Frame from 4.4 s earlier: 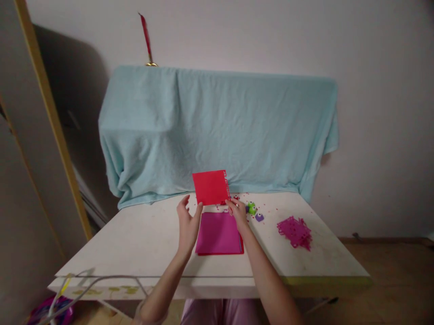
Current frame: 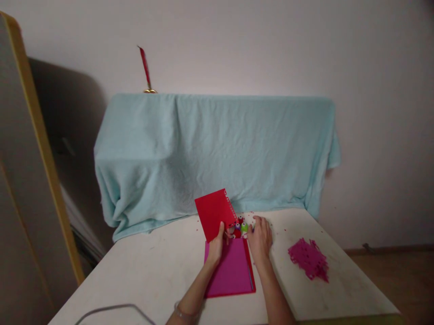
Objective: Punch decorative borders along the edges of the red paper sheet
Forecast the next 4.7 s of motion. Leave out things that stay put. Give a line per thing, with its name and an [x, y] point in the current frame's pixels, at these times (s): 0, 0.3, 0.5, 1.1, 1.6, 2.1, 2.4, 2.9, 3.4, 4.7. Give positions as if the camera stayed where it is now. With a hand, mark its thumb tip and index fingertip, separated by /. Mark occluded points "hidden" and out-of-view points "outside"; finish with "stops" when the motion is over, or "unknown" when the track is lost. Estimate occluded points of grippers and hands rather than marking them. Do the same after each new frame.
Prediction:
green craft punch: hidden hidden hidden [243, 219] [243, 220] [238, 223] [241, 223] [238, 224] [243, 221] [237, 226]
right hand: [253, 225]/[253, 219] [254, 227]/[257, 225] [255, 231]/[255, 225] [243, 221]/[246, 213] [246, 219]/[244, 216] [243, 222]/[241, 218] [244, 222]/[242, 217] [241, 224]/[238, 218] [247, 219]/[246, 214] [241, 222]/[239, 218]

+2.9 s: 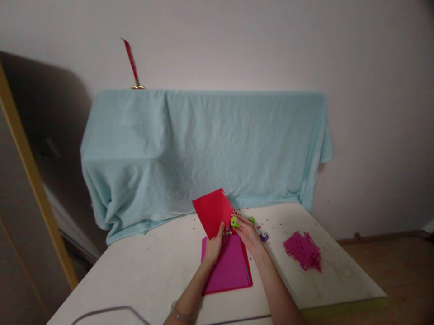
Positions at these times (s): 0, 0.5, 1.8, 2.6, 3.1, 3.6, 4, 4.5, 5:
green craft punch: [235, 221] [239, 218] [234, 223] [235, 221] [229, 222] [228, 226] stops
left hand: [223, 226]/[220, 221] [223, 225]/[224, 225] [219, 223]/[223, 229] [219, 223]/[222, 222] unknown
right hand: [237, 221]/[234, 215] [244, 216]/[242, 211] [237, 219]/[235, 215] [231, 222]/[231, 218] [227, 228]/[227, 221] [227, 231]/[226, 225] stops

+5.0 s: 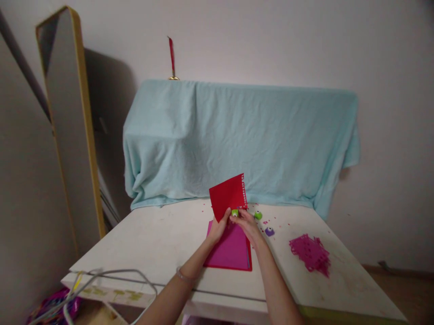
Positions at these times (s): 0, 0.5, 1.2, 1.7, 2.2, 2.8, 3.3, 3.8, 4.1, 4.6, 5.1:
left hand: [228, 209]/[231, 213] [229, 209]/[231, 220] [229, 210]/[231, 219] [229, 210]/[230, 218] [229, 210]/[230, 220] [229, 209]/[230, 218] [229, 210]/[230, 220] [230, 211]/[230, 220] [231, 212]/[231, 222] stops

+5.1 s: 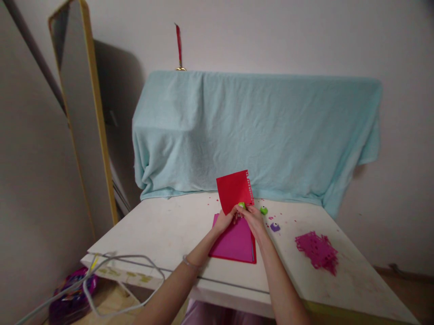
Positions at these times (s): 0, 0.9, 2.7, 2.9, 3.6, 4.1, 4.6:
red paper sheet with punched border: [235, 190] [235, 190] [233, 191] [232, 191] [229, 188] [229, 188] [226, 187]
left hand: [236, 206]/[238, 217] [237, 207]/[237, 217] [236, 204]/[237, 213] [236, 205]/[237, 211] [233, 203]/[234, 206] [233, 203]/[234, 208] [232, 201]/[233, 204]

